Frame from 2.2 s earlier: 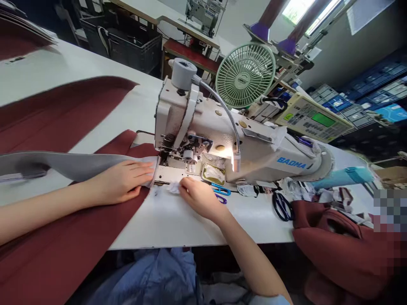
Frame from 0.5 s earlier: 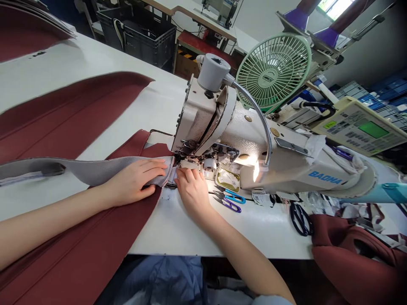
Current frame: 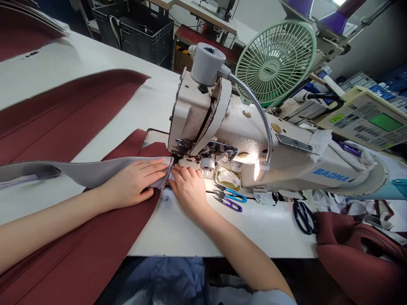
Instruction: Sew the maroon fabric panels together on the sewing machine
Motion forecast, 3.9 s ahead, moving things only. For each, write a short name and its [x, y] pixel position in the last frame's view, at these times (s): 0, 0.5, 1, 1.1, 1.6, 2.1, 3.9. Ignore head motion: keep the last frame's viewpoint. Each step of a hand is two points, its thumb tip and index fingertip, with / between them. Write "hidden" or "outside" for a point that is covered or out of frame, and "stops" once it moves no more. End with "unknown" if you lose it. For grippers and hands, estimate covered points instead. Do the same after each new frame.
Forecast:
large maroon fabric panel assembly with grey backing: [108, 213] [108, 215] [107, 215] [107, 215] [108, 215] [113, 207] [107, 201]
left hand: [152, 183]/[166, 175] [153, 184]/[166, 180] [154, 185]/[168, 182] [155, 185]/[168, 183] [152, 181]/[168, 171] [163, 173]/[176, 163] [157, 173]/[172, 168]
right hand: [169, 179]/[171, 171] [169, 180]/[171, 173] [178, 184]/[168, 182] [176, 183]/[166, 180] [171, 181]/[165, 177] [177, 175]/[173, 167] [177, 175]/[175, 164]

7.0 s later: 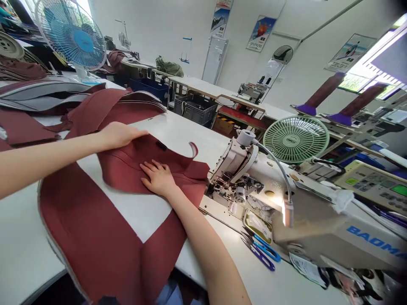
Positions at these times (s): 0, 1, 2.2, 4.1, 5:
large maroon fabric panel assembly with grey backing: [143, 191] [147, 185] [143, 187] [135, 216] [145, 212]
left hand: [133, 136]/[144, 132] [99, 119]/[102, 117] [153, 176]/[152, 172] unknown
right hand: [142, 178]/[141, 165] [144, 160]/[139, 146] [187, 204]/[176, 187] [186, 205]/[180, 191] [184, 206]/[183, 203]

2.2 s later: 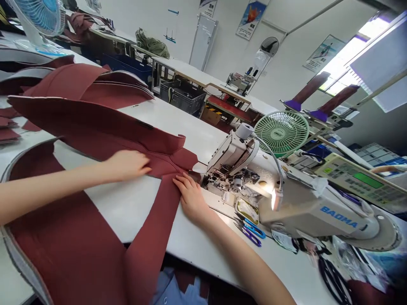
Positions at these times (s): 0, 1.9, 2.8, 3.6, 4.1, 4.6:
large maroon fabric panel assembly with grey backing: [137, 182] [131, 213] [142, 208] [154, 210] [158, 207] [161, 209]
right hand: [184, 196]/[173, 181] [183, 197]/[177, 185] [181, 199]/[179, 196] [192, 211]/[190, 202] [192, 211]/[190, 204] [195, 214]/[193, 206]

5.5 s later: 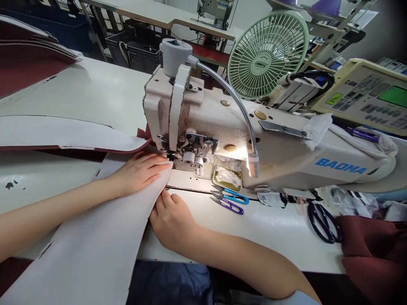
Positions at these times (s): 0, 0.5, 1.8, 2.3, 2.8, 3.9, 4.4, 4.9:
large maroon fabric panel assembly with grey backing: [102, 212] [102, 215] [116, 191] [114, 195] [118, 189] [114, 190] [115, 189] [122, 187]
small white label: hidden hidden hidden hidden [278, 212] [167, 175] [165, 176] [168, 171]
left hand: [158, 173]/[169, 166] [156, 183]/[167, 178] [152, 180]/[166, 180] [152, 181]/[165, 182] [151, 180]/[165, 181] [152, 179]/[169, 174] [151, 177]/[168, 172] [156, 170]/[170, 166]
right hand: [154, 214]/[155, 210] [153, 220]/[154, 206] [212, 193]/[208, 183] [236, 185]/[234, 187] [271, 206]/[268, 201] [164, 186]/[166, 178] [165, 196]/[162, 183] [167, 194]/[166, 177]

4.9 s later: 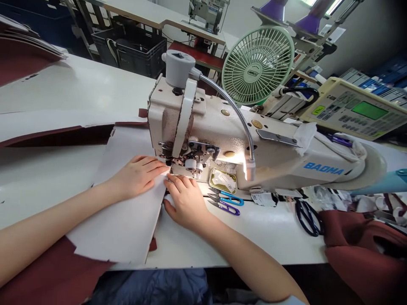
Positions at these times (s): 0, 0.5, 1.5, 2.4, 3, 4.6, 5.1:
large maroon fabric panel assembly with grey backing: [118, 195] [113, 178] [112, 166] [101, 138] [91, 131] [91, 139] hidden
small white label: [165, 175] hidden hidden hidden hidden [158, 119] [158, 119]
left hand: [153, 175]/[167, 171] [147, 183]/[163, 173] [152, 196]/[166, 190] [161, 172]/[165, 174] [165, 161]/[164, 164] [68, 98]/[58, 93] unknown
right hand: [165, 200]/[163, 182] [158, 226]/[160, 206] [160, 211]/[158, 208] [168, 188]/[164, 178] stops

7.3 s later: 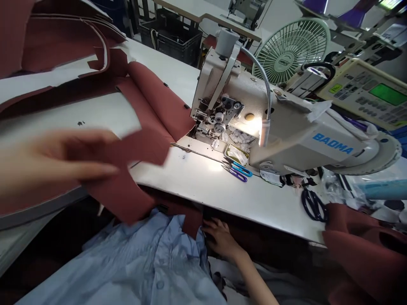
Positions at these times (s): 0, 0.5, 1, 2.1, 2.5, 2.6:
large maroon fabric panel assembly with grey backing: [127, 110] [127, 110] [135, 129] [144, 139] stops
curved maroon fabric piece with white backing: hidden hidden [53, 50] [149, 115] stops
right hand: [212, 240]/[201, 230] [206, 220]/[204, 226] [169, 158]/[167, 138] [169, 158]/[161, 148] stops

